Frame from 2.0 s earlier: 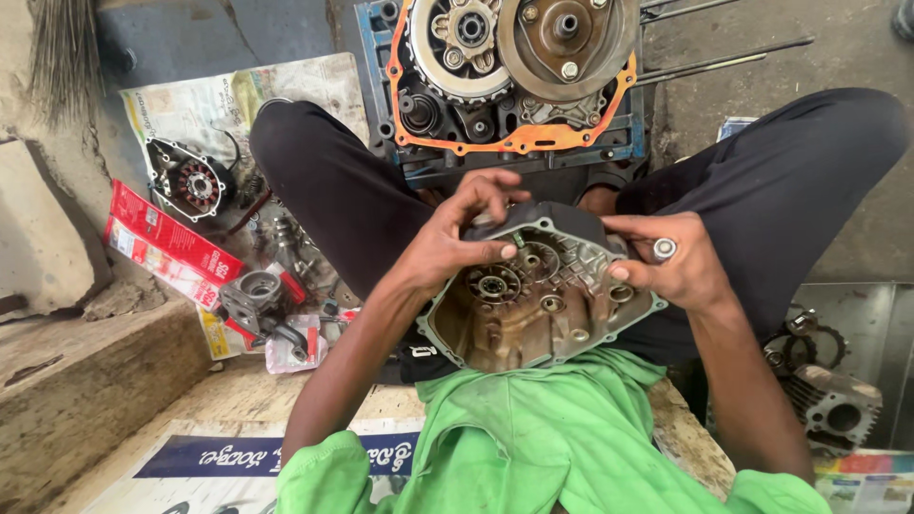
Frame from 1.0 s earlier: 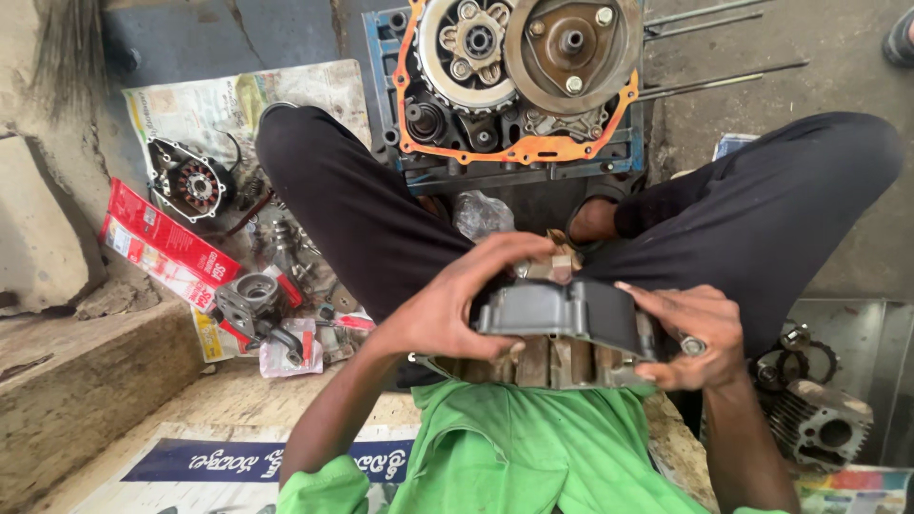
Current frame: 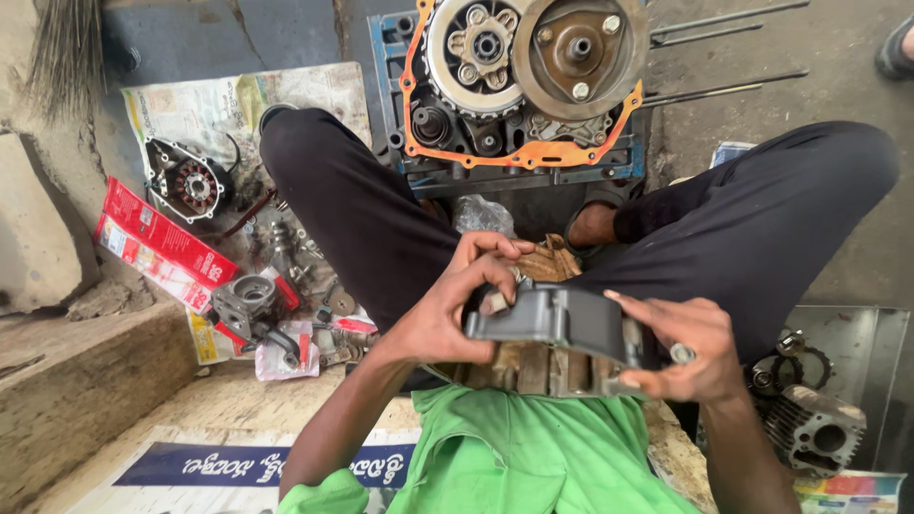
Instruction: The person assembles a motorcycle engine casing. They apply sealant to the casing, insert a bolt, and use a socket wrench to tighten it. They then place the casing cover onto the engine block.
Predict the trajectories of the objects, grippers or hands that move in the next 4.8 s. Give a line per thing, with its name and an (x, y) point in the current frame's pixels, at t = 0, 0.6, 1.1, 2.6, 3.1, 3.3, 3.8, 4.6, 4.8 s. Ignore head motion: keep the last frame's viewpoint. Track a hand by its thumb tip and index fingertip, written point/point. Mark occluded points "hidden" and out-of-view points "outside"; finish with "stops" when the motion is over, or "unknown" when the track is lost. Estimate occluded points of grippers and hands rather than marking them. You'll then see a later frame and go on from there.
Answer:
dark grey Hero engine casing cover: (554, 331) (563, 320) (547, 314) (613, 325) (627, 288) (630, 293) (652, 280) (663, 274) (662, 274)
small steel socket tool: (681, 353) (745, 286) (777, 254) (601, 238) hidden hidden hidden hidden hidden
left hand: (500, 347)/(512, 296) (546, 283)/(572, 223) (524, 274)/(559, 222) (538, 269)/(537, 244) (238, 232)/(241, 233) (285, 244)/(286, 248) (334, 231)/(333, 235) (318, 216)/(298, 232) (333, 234)/(315, 250)
right hand: (620, 372)/(619, 292) (822, 241)/(811, 230) (787, 239)/(799, 214) (668, 250)/(649, 213) (646, 243)/(615, 211) (656, 253)/(621, 217) (688, 247)/(660, 186) (713, 236)/(678, 172) (712, 230)/(685, 163)

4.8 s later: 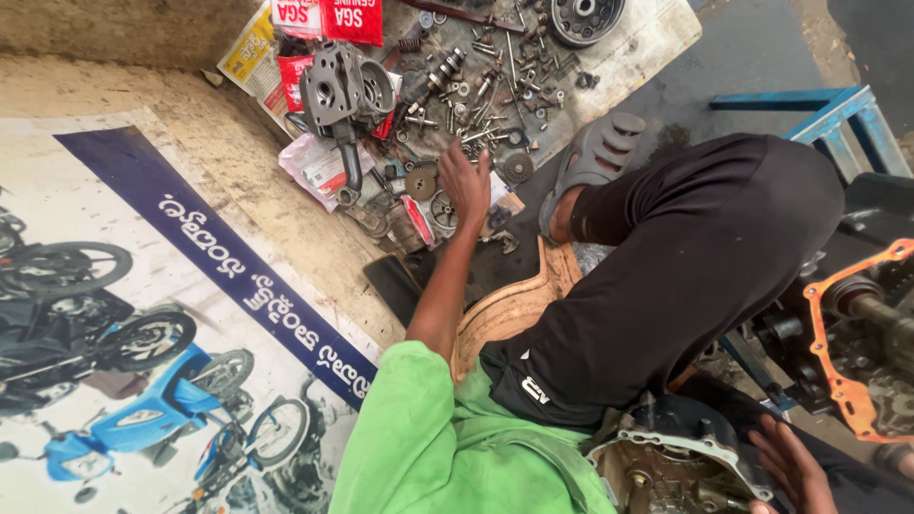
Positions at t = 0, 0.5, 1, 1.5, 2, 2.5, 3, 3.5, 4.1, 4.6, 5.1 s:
dark grey Hero engine casing cover: (677, 461) (673, 471) (672, 474) (672, 464) (672, 466) (669, 467) (671, 462) (672, 459) (679, 464) (658, 513) (631, 494)
left hand: (487, 133)/(453, 123) (412, 99)/(403, 113) (445, 160)/(444, 127) (518, 181)/(508, 165) (501, 200)/(498, 186) (492, 178)/(486, 161) (501, 195)/(493, 176) (495, 174)/(486, 153) (464, 170)/(451, 151) (729, 423)/(758, 397) (733, 446)/(697, 465)
right hand: (755, 488)/(784, 427) (744, 500)/(770, 437) (741, 506)/(767, 442) (740, 499)/(764, 436) (740, 513)/(764, 442) (735, 511)/(756, 439) (741, 505)/(754, 435) (735, 496)/(730, 437) (763, 503)/(732, 451) (675, 487)/(672, 445) (691, 505)/(698, 474)

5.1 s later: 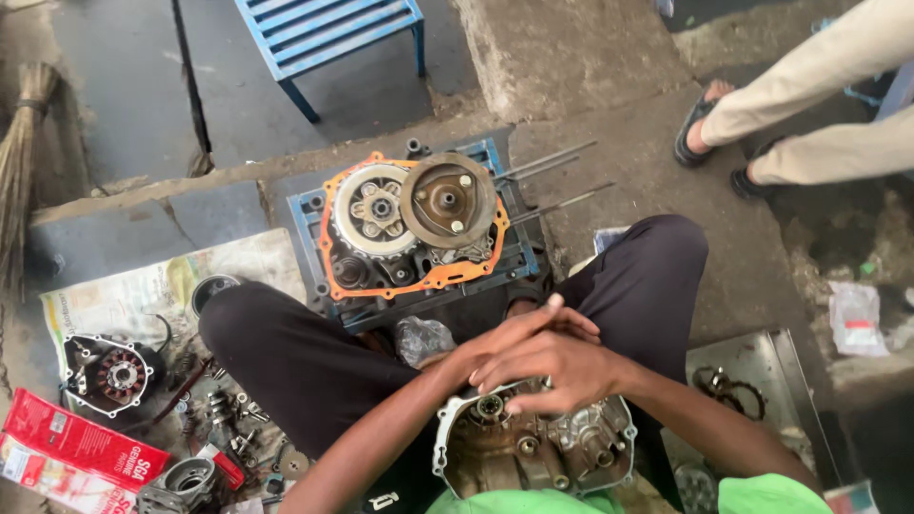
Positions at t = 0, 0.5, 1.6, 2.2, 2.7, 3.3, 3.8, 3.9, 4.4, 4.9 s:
dark grey Hero engine casing cover: (534, 435) (529, 424) (513, 404) (508, 401) (504, 401) (505, 384) (504, 389) (509, 400) (495, 409) (498, 409)
left hand: (553, 314)/(582, 341) (576, 338)/(589, 339) (526, 320)/(550, 313) (521, 308)/(533, 307) (524, 308)/(536, 307) (524, 293)/(537, 294) (527, 296)/(537, 302) (522, 310)/(535, 305) (511, 321)/(511, 321) (514, 353)/(516, 316)
right hand: (512, 405)/(487, 387) (595, 247)/(583, 226) (569, 279)/(573, 276) (567, 384)/(553, 368) (536, 391)/(532, 377) (539, 378)/(521, 363) (536, 360)/(542, 335) (559, 348)/(572, 311) (528, 371)/(536, 325) (531, 367)/(540, 325)

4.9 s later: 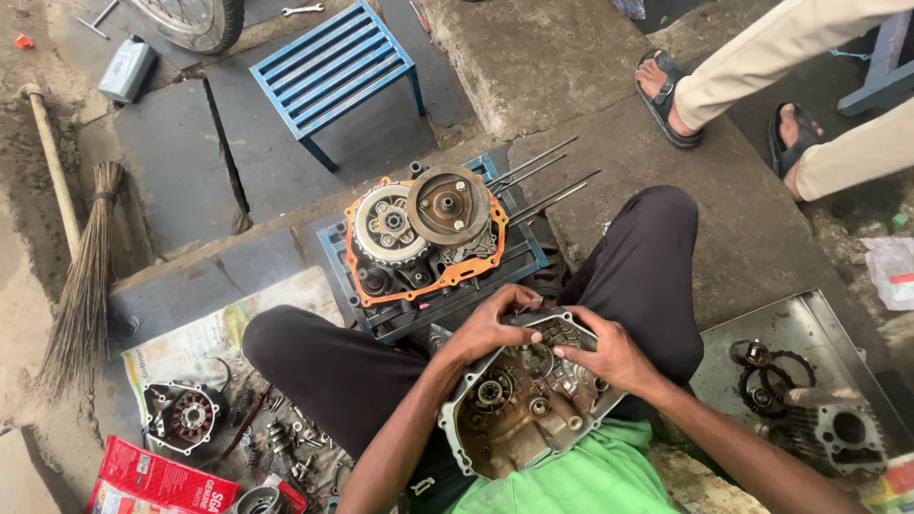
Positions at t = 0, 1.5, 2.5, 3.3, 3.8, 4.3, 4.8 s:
dark grey Hero engine casing cover: (531, 394) (526, 397) (533, 396) (543, 404) (540, 421) (588, 431) (624, 381)
left hand: (537, 338)/(536, 307) (534, 328)/(533, 306) (541, 299)/(542, 296) (537, 303)/(542, 306) (539, 332)/(542, 331) (559, 403)/(557, 391) (535, 389)/(547, 377)
right hand: (557, 351)/(560, 312) (554, 369)/(566, 311) (560, 362)/(571, 315) (594, 341)/(577, 319) (639, 341)/(571, 346) (615, 344)/(565, 380) (641, 264)/(587, 276)

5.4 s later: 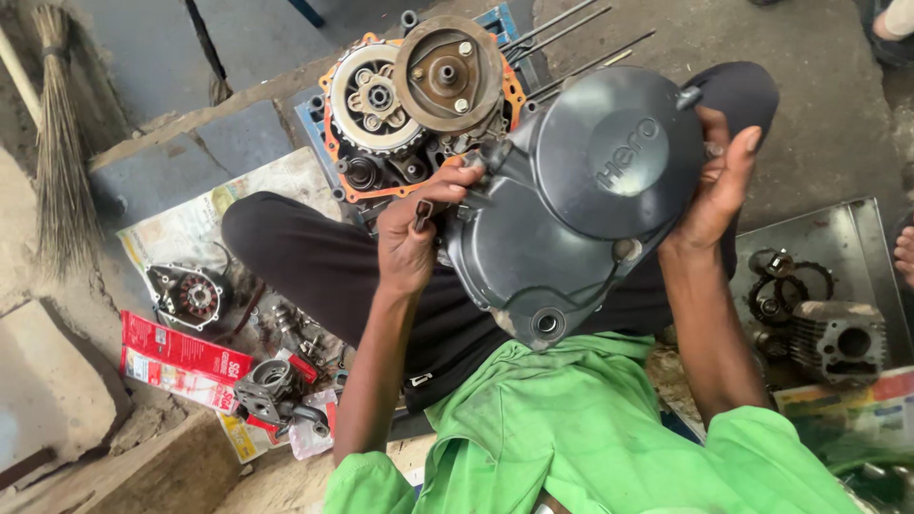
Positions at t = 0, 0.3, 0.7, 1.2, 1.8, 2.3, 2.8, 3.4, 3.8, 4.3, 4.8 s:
dark grey Hero engine casing cover: (574, 200) (576, 235) (527, 274) (549, 281) (528, 213) (469, 37) (404, 29) (426, 80) (429, 82) (441, 89) (435, 95)
left hand: (423, 237)/(463, 195) (436, 281)/(466, 238) (405, 320)/(425, 283) (431, 346)/(453, 307) (374, 221)/(414, 202) (225, 4)/outside outside (276, 7)/outside (280, 11)/(336, 0) (261, 27)/(333, 9) (292, 25)/(350, 16)
right hand: (757, 139)/(685, 120) (733, 169)/(677, 159) (651, 241)/(605, 206) (672, 226)/(621, 206) (675, 219)/(644, 106) (594, 126)/outside (506, 104)/outside (517, 135)/(566, 41) (518, 135)/(568, 44) (540, 152)/(601, 61) (527, 151)/(580, 69)

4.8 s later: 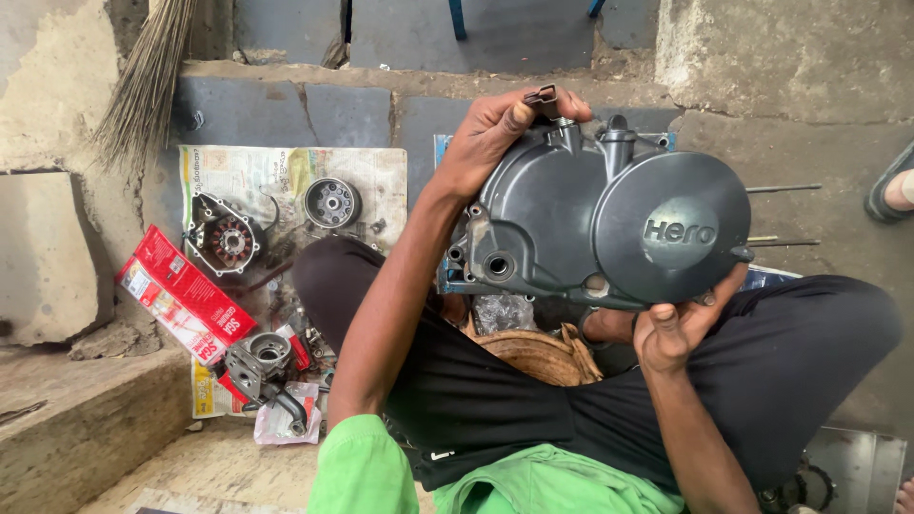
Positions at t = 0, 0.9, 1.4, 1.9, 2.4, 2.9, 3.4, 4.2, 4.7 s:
left hand: (522, 113)/(568, 118) (520, 107)/(559, 115) (513, 109)/(555, 114) (519, 97)/(559, 101) (528, 121)/(535, 80) (580, 182)/(525, 66) (578, 182)/(521, 57) (572, 184)/(510, 64) (568, 184)/(510, 65)
right hand: (660, 305)/(736, 247) (656, 301)/(725, 232) (651, 299)/(719, 231) (648, 295)/(716, 224) (642, 296)/(712, 224) (638, 301)/(712, 230) (640, 300)/(715, 232) (637, 299)/(707, 232) (632, 298)/(703, 233)

